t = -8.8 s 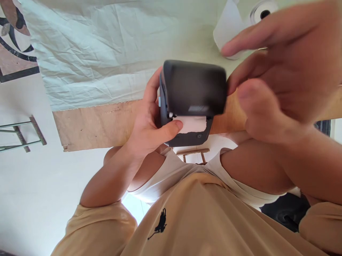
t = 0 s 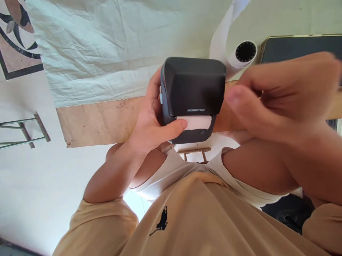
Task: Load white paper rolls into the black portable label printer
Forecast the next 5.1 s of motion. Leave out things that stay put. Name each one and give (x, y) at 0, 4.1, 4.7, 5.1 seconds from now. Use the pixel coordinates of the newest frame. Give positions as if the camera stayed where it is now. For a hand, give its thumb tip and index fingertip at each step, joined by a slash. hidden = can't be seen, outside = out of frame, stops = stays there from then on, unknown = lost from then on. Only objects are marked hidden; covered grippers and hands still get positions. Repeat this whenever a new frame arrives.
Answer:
black portable label printer: (191, 100) (193, 86) stops
thick white paper roll with narrow core: hidden (295, 11) (262, 22) (264, 15)
left hand: (188, 118)/(175, 71) (168, 86)/(185, 84) (171, 82)/(184, 84) (160, 79)/(189, 84)
right hand: (215, 95)/(243, 115) (262, 35)/outside (249, 46)/(255, 11) (298, 58)/(262, 61)

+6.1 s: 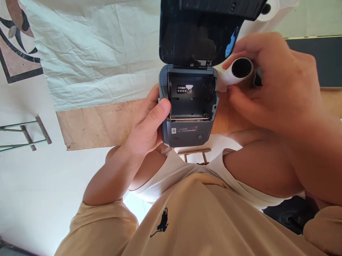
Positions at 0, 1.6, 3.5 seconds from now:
black portable label printer: (189, 90) (187, 93) (189, 106)
thin white paper roll with wide black core: (235, 73) (208, 92) hidden
left hand: (156, 85)/(183, 87) (169, 83)/(183, 89) (176, 120)/(179, 90)
right hand: (229, 87)/(222, 54) (214, 90)/(195, 77) (193, 124)/(194, 72)

